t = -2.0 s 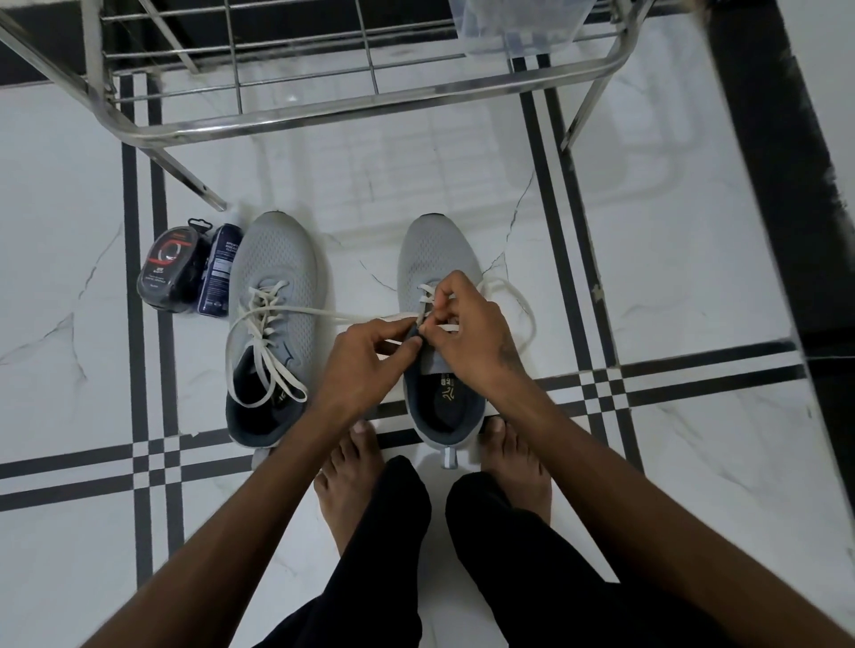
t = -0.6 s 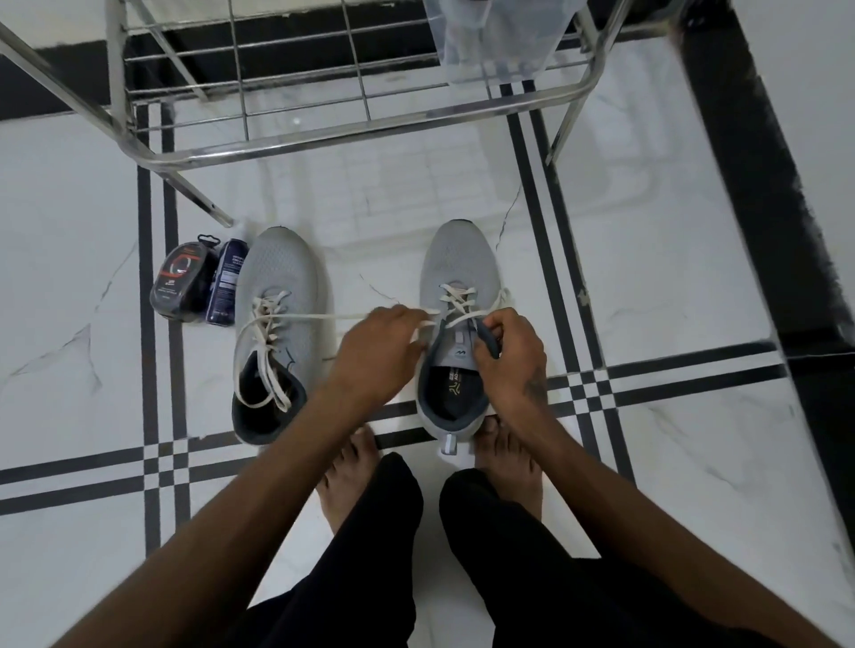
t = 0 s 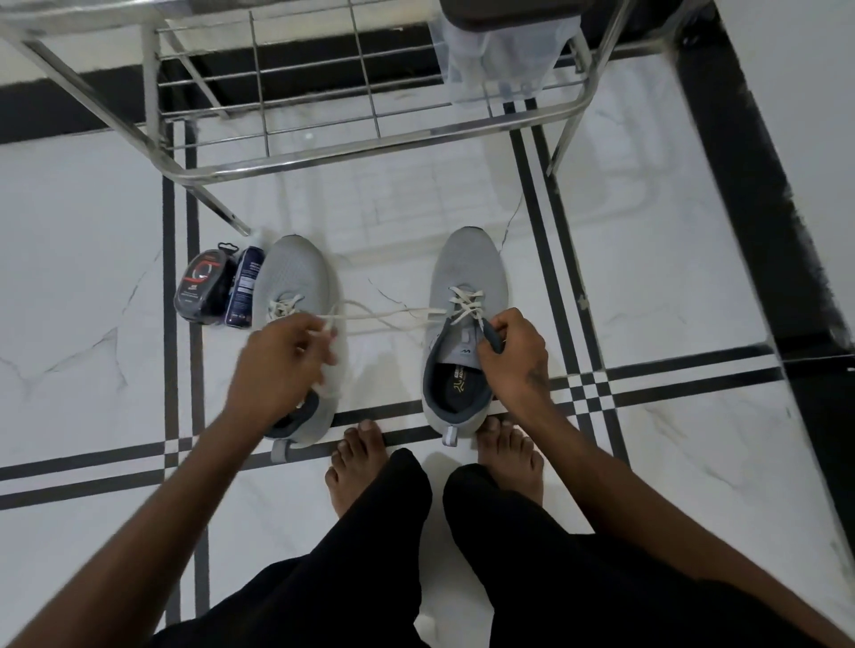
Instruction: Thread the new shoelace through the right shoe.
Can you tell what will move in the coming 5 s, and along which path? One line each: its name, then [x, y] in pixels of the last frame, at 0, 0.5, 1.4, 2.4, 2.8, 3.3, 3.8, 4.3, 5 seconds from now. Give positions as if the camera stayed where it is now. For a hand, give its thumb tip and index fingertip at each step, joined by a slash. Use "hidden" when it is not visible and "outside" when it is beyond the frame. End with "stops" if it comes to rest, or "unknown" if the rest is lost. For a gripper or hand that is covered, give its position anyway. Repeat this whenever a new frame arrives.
grey sneaker: [464, 331] [463, 325] [463, 325] [470, 329] [468, 329] [466, 327] [463, 325] [446, 333] [446, 336]
white shoelace: [462, 307] [462, 304] [462, 311] [474, 309] [471, 304] [469, 305] [463, 306] [446, 317] [448, 322]
left hand: [328, 331]/[333, 336] [397, 268]/[375, 259] [395, 309]/[380, 311] [469, 331]/[465, 326] [478, 334]/[471, 329] [476, 341]/[470, 345] [473, 342]/[468, 350] [407, 342]/[395, 305] [413, 351]/[388, 322]
right hand: [481, 338]/[489, 332] [454, 332]/[434, 333] [488, 324]/[480, 328] [497, 347]/[488, 340] [494, 345]/[489, 334] [494, 349]/[488, 335] [491, 344]/[481, 336] [544, 369]/[540, 369] [552, 373]/[551, 383]

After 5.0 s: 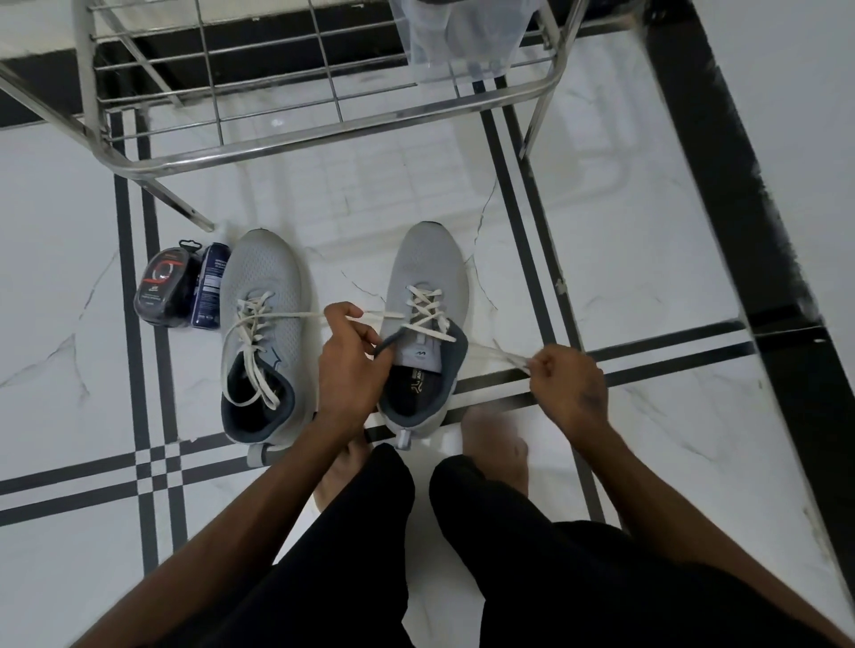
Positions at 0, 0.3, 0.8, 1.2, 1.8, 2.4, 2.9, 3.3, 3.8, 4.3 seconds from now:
white shoelace: [426, 313] [434, 315] [381, 291] [423, 306] [439, 307] [444, 305] [440, 309] [438, 306] [437, 314] [430, 323]
left hand: [391, 344]/[363, 316] [424, 338]/[388, 292] [363, 269]/[369, 256] [331, 261]/[335, 239] [434, 305]/[439, 297] [449, 321]/[460, 306] [448, 331]/[446, 330] [451, 331]/[449, 331] [443, 336]/[430, 328] [425, 331]/[407, 301]
right hand: [532, 359]/[532, 369] [472, 330]/[485, 290] [386, 338]/[372, 311] [457, 310]/[443, 320] [452, 280]/[456, 293] [459, 338]/[453, 333] [466, 340]/[457, 333] [461, 338]/[453, 333] [456, 331]/[449, 330] [566, 313]/[565, 321]

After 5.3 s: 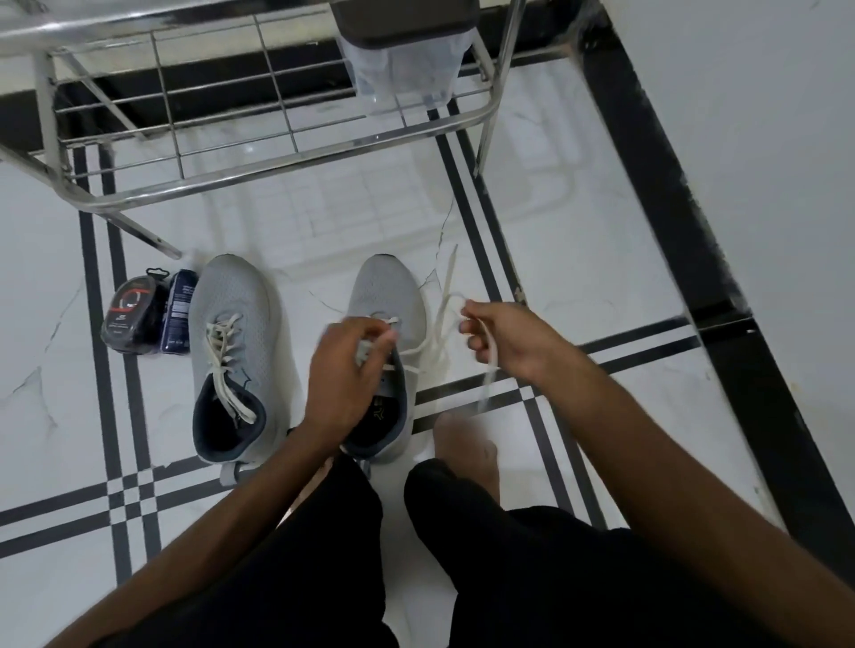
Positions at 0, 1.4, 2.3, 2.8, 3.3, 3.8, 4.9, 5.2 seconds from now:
white shoelace: [419, 345] [375, 342] [371, 334] [369, 333] [370, 332] [382, 337] stops
left hand: [392, 332]/[390, 330] [356, 355]/[357, 365] [352, 384]/[354, 362] [354, 382]/[359, 362] [348, 377]/[357, 364] [312, 350]/[318, 351] [338, 362]/[331, 330] [280, 362]/[267, 385]
right hand: [464, 308]/[456, 315] [425, 294]/[414, 295] [368, 365]/[366, 366] [368, 365]/[368, 370] [366, 364]/[366, 372] [409, 378]/[430, 360] [416, 376]/[425, 381] [423, 374]/[436, 380]

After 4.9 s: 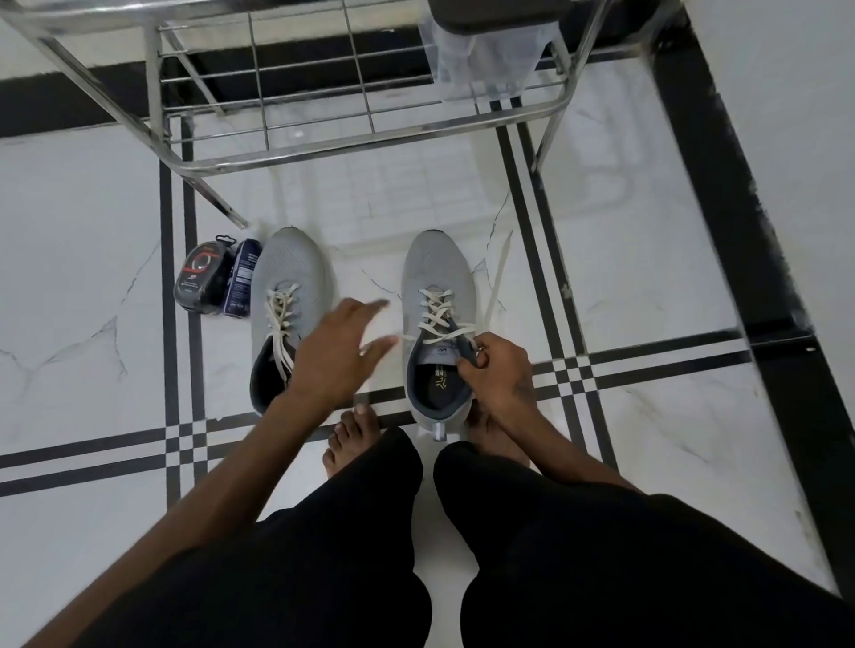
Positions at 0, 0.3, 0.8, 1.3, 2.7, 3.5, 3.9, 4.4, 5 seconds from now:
grey sneaker: [438, 329] [442, 331] [442, 339] [445, 361] [442, 318] stops
white shoelace: [437, 317] [441, 317] [442, 319] [449, 344] [448, 311] [436, 273] [433, 274] [438, 283] [446, 299]
left hand: [391, 336]/[386, 305] [338, 329]/[325, 350] [325, 305]/[354, 299] [405, 180]/[414, 181] [369, 181]/[355, 184] [417, 178]/[429, 201] [418, 247]/[432, 240] [390, 259]/[395, 266] [378, 286]/[375, 244]
right hand: [460, 359]/[470, 364] [468, 357]/[480, 365] [489, 311]/[497, 323] [512, 185]/[498, 196] [516, 234]/[496, 236] [429, 244]/[425, 241] [439, 285]/[438, 262] [458, 257]/[467, 249] [485, 301]/[502, 252]

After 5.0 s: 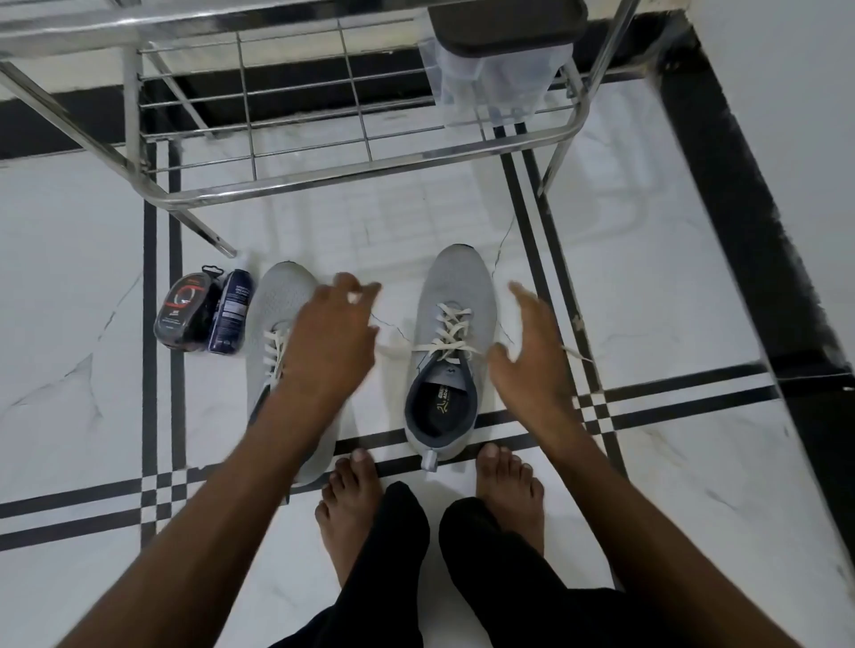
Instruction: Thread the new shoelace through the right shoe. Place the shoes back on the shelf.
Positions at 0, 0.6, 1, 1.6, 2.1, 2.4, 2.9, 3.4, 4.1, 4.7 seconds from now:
grey sneaker: [450, 350] [450, 350] [450, 350] [450, 350] [450, 350] [450, 350] [450, 350] [447, 366] [440, 333] [502, 235]
grey sneaker: [281, 354] [281, 354] [281, 354] [281, 354] [281, 354] [281, 354] [281, 354] [292, 363] [310, 323] [247, 254]
white shoelace: [450, 338] [451, 356] [445, 339] [451, 337] [445, 352] [450, 356] [446, 360] [446, 350] [432, 312] [522, 216]
left hand: [376, 324]/[373, 279] [382, 363]/[380, 380] [429, 323]/[438, 343] [454, 352]/[433, 333] [437, 349]/[423, 324] [442, 362]/[458, 345] [392, 357]/[397, 349] [314, 493]/[301, 451] [311, 472]/[288, 452] [209, 579]/[180, 557]
right hand: [493, 341]/[511, 286] [478, 360]/[491, 375] [454, 321]/[447, 335] [443, 343]/[436, 337] [453, 372]/[450, 368] [456, 353]/[455, 343] [484, 375]/[494, 376] [433, 492]/[443, 419] [486, 458]/[489, 432] [585, 528]/[652, 535]

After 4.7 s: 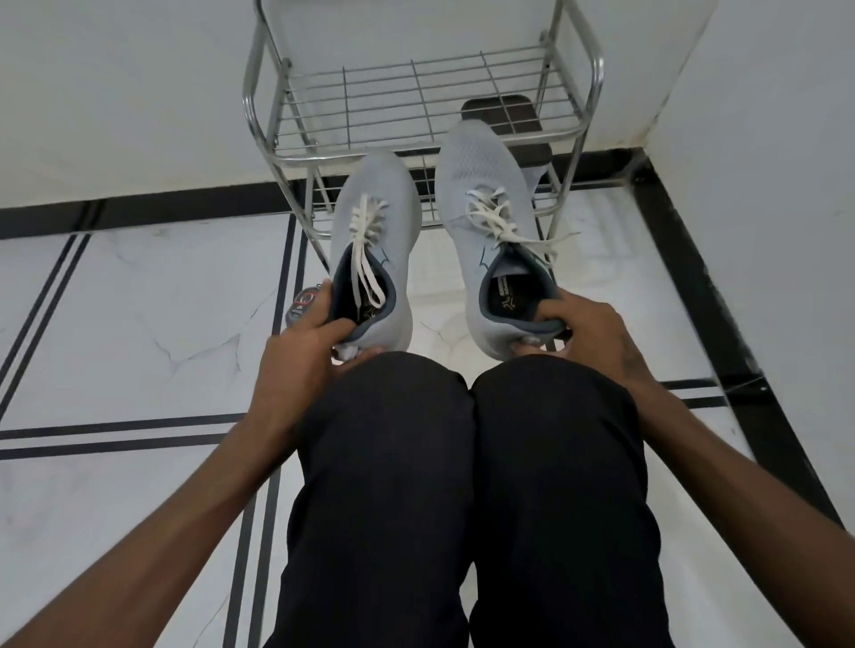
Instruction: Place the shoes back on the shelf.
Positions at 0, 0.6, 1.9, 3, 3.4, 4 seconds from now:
grey sneaker: [494, 240] [473, 84] [474, 99] [474, 99] [474, 99] hidden
grey sneaker: [373, 254] [378, 84] stops
white shoelace: [493, 219] [462, 24] hidden outside outside hidden
black shoe polish case: [302, 305] [302, 305] [311, 301] outside hidden outside
blue spray bottle: [333, 310] [333, 310] [332, 310] outside hidden outside
left hand: [363, 353]/[353, 343] [396, 113]/[377, 99] [316, 316]/[302, 307] outside unknown
right hand: [519, 347]/[542, 341] [479, 119]/[492, 104] [334, 294]/[354, 294] outside unknown

